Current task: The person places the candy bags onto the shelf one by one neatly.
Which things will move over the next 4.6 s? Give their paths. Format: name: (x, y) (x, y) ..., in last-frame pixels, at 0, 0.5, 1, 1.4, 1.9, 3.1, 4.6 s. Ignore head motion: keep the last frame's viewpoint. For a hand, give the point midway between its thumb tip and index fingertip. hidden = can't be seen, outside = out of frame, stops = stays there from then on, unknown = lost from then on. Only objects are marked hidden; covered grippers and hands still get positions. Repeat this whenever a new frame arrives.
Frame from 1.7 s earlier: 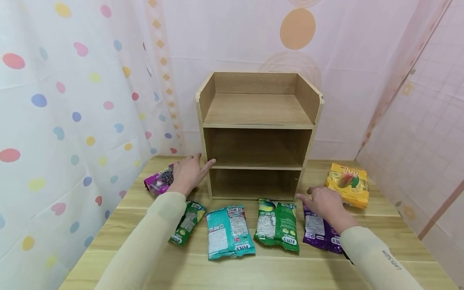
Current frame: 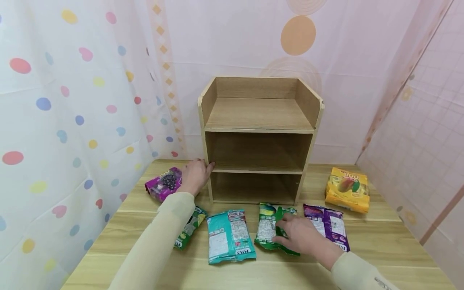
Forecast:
green Fox's candy bag: (276, 227) (276, 226) (275, 225) (275, 224) (276, 223) (275, 222) (278, 211)
right hand: (263, 231) (263, 243) (266, 242) (272, 240) (273, 240) (276, 223) (273, 196)

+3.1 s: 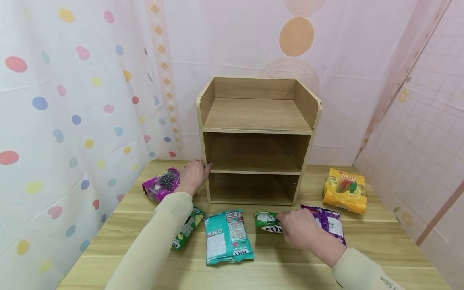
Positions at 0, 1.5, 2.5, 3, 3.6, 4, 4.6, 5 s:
green Fox's candy bag: (273, 222) (276, 212) (279, 210) (279, 212) (279, 212) (277, 212) (271, 211) (270, 205)
right hand: (274, 224) (272, 196) (279, 195) (279, 200) (279, 220) (277, 218) (276, 219) (273, 211)

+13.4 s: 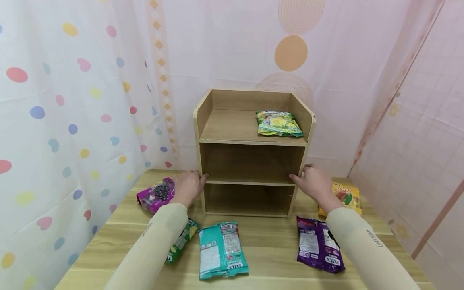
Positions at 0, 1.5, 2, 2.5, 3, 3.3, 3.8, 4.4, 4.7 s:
green Fox's candy bag: (181, 240) (181, 240) (181, 240) (174, 240) (176, 240) (177, 237) (173, 229) (175, 230) (179, 233)
left hand: (193, 178) (158, 208) (155, 221) (157, 225) (160, 224) (161, 221) (159, 212) (160, 212) (172, 216)

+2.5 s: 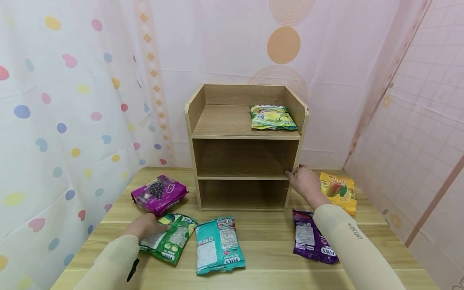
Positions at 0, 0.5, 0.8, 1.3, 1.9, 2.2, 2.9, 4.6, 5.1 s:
green Fox's candy bag: (168, 238) (170, 237) (171, 235) (166, 227) (167, 228) (171, 230) (186, 239) hidden (163, 252)
left hand: (153, 223) (156, 222) (156, 219) (154, 210) (155, 209) (167, 214) (179, 222) unknown

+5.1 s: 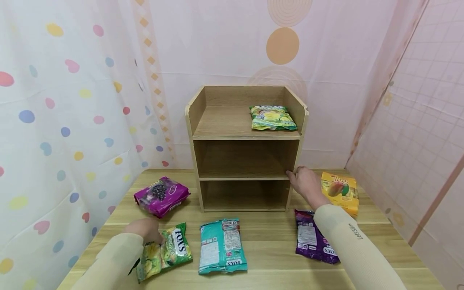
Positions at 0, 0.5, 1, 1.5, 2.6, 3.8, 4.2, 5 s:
green Fox's candy bag: (165, 252) (170, 250) (170, 248) (172, 237) (194, 202) (214, 168) (216, 141) (221, 116)
left hand: (151, 237) (155, 236) (158, 232) (158, 225) (177, 198) (192, 164) (195, 140) (201, 117)

